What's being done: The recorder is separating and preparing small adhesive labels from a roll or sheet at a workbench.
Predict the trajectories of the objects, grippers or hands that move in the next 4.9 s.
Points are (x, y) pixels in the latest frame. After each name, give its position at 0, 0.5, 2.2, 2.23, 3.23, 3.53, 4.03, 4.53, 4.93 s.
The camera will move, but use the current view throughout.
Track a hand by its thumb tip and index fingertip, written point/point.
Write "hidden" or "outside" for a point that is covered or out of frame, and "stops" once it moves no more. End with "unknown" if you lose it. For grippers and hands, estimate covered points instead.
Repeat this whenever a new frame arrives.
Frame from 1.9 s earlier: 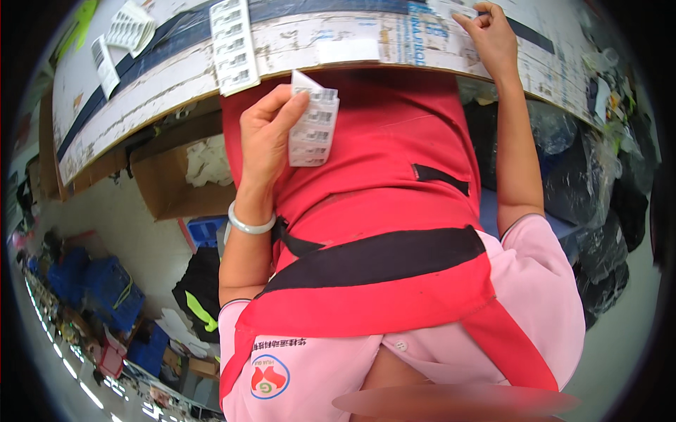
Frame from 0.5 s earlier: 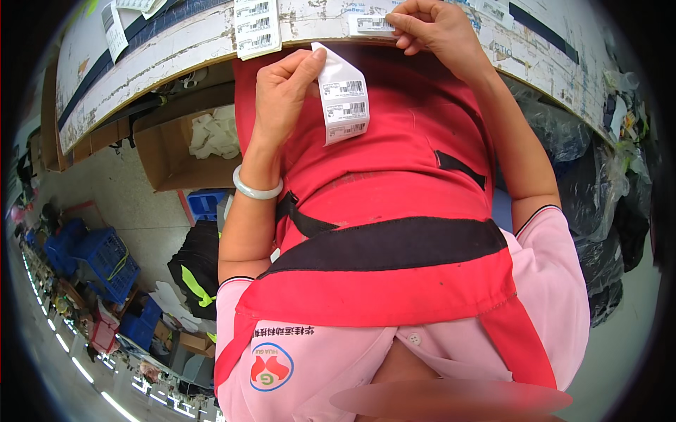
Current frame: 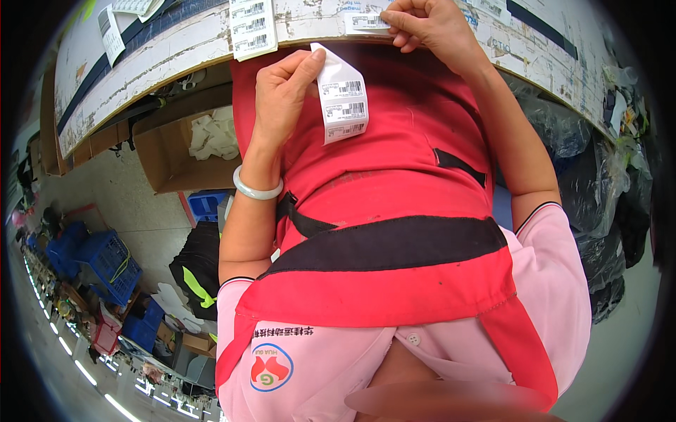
single barcode sticker: hidden hidden (365, 24) (368, 22) (367, 22) (365, 22) (478, 3) hidden hidden
left hand: (319, 54)/(333, 63) (323, 54)/(336, 63) (339, 67)/(349, 73) (335, 63)/(348, 72) (326, 59)/(343, 67) (328, 59)/(344, 67) (328, 81)/(335, 67) (331, 65)/(343, 56) (349, 91)/(350, 71)
right hand: (388, 13)/(391, 19) (387, 13)/(390, 20) (382, 28)/(381, 31) (386, 18)/(386, 24) (383, 15)/(387, 21) (381, 14)/(385, 22) (490, 3)/(492, 10) (373, 77)/(374, 82) (362, 70)/(359, 71)

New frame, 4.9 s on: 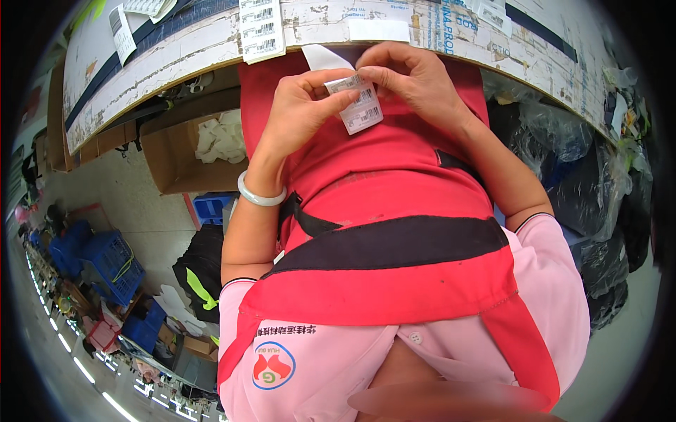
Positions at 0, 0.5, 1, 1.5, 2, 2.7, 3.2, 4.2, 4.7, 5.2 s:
single barcode sticker: (344, 83) (380, 25) (371, 28) (369, 29) (481, 11) hidden hidden hidden hidden hidden
single barcode sticker: hidden hidden hidden hidden hidden (347, 83) (377, 32) (370, 30) (387, 25) (490, 16)
left hand: (353, 94)/(354, 76) (332, 64)/(349, 75) (340, 69)/(354, 77) (344, 71)/(355, 77) (347, 95)/(351, 79) (351, 92)/(353, 79) (336, 70)/(357, 87) (344, 80)/(358, 89) (347, 80)/(359, 89) (358, 96)/(364, 79)
right hand: (366, 74)/(363, 75) (398, 18)/(399, 23) (389, 21)/(391, 26) (385, 21)/(387, 28) (493, 11)/(494, 19) (366, 85)/(366, 89) (393, 27)/(391, 29) (388, 21)/(389, 27) (407, 16)/(407, 25) (498, 18)/(512, 19)

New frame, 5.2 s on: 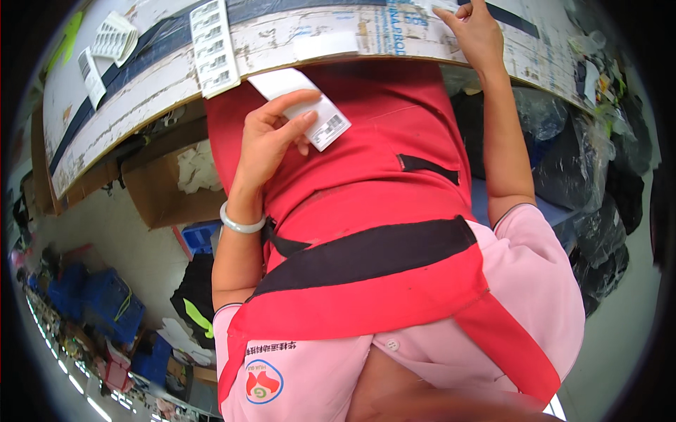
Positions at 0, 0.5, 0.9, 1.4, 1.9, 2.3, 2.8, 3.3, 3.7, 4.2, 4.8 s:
barcode label strip with white backing: (306, 105) (294, 101) (305, 104) (306, 112) (307, 114) (307, 113) (307, 114) (217, 140) hidden hidden hidden
barcode label strip with white backing: (214, 49) (214, 49) (214, 49) (214, 49) (214, 49) (214, 49) (214, 49) (214, 49) (214, 49) (185, 104) (219, 104)
single barcode sticker: hidden (308, 113) (317, 85) (318, 44) (317, 46) (315, 46) (338, 32) outside hidden hidden hidden
left hand: (313, 116)/(317, 97) (313, 121)/(317, 109) (299, 106)/(318, 116) (296, 101)/(319, 113) (300, 103)/(320, 115) (300, 103)/(319, 113) (304, 111)/(319, 116) (207, 144)/(211, 128) (200, 178)/(192, 179) (198, 134)/(226, 131) (207, 101)/(228, 94)
right hand: (444, 8)/(460, 6) (329, 111)/(329, 115) (332, 75)/(331, 75) (331, 33)/(335, 39) (328, 34)/(334, 39) (327, 33)/(333, 40) (358, 22)/(359, 31) (440, 7)/outside (220, 93)/(201, 68) (234, 100)/(222, 99) (248, 99)/(256, 110)

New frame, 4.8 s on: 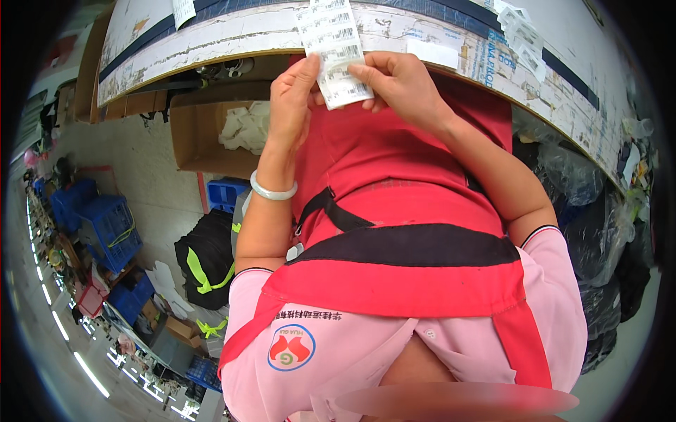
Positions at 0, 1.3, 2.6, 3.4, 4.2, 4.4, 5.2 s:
barcode label strip with white backing: (338, 61) (362, 117) (393, 109) stops
single barcode sticker: hidden (368, 86) (441, 48) (425, 49) (423, 50) (422, 50) (525, 54)
left hand: (314, 56)/(334, 58) (376, 91)/(381, 90) (389, 95)/(392, 93) stops
right hand: (353, 70)/(354, 84) (402, 85)/(391, 89) (456, 51)/(454, 52) (441, 46)/(441, 53) (439, 45)/(441, 53) (438, 44)/(440, 52) (535, 60)/(538, 66)

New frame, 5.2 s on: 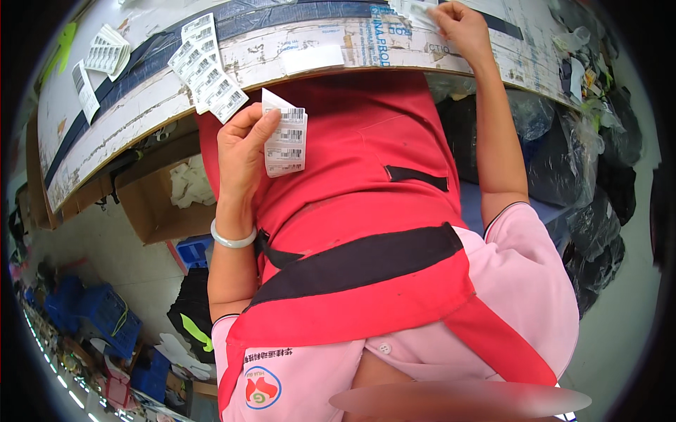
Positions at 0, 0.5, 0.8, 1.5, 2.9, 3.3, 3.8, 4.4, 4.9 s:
single barcode sticker: hidden (289, 105) (288, 108) (333, 61) (309, 46) (312, 54) (309, 56) (309, 56) (427, 17)
left hand: (275, 115)/(281, 111) (278, 110)/(282, 107) (282, 114)/(281, 109) (247, 104)/(266, 106) unknown
right hand: (434, 15)/(439, 19) (318, 85)/(313, 86) (309, 101)/(306, 102) (307, 75)/(307, 38) (327, 56)/(323, 32) (326, 44)/(329, 48) (323, 45)/(326, 50) (323, 45)/(328, 52) (431, 22)/(442, 22)

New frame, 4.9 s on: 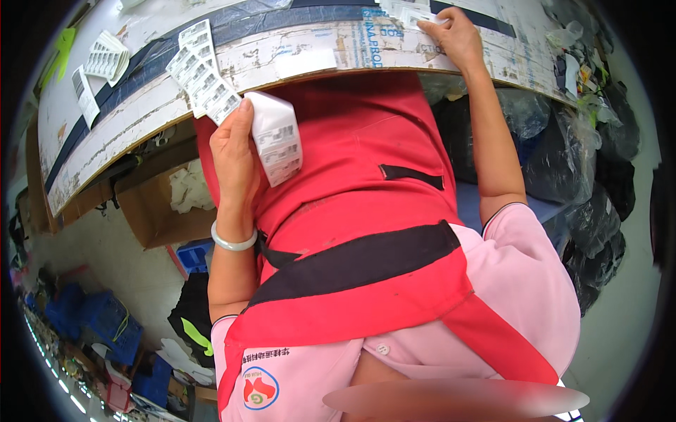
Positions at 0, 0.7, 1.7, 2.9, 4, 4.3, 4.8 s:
barcode label strip with white backing: (276, 137) (287, 138) (291, 138) (296, 136) (291, 128) (295, 120) (291, 136)
single barcode sticker: hidden (275, 120) (303, 61) (304, 59) hidden hidden hidden
single barcode sticker: hidden hidden hidden hidden (282, 119) (296, 106) (306, 61)
left hand: (244, 105)/(265, 103) (280, 124)/(282, 107) (272, 106)/(293, 113) (277, 106)/(297, 110) (291, 128)/(290, 113) (286, 121)/(296, 118) (279, 111)/(294, 116)
right hand: (424, 24)/(434, 24) (296, 116)/(298, 118) (318, 49)/(321, 55) (322, 46)/(325, 54) (301, 113)/(299, 116) (308, 95)/(306, 96) (318, 48)/(322, 53)

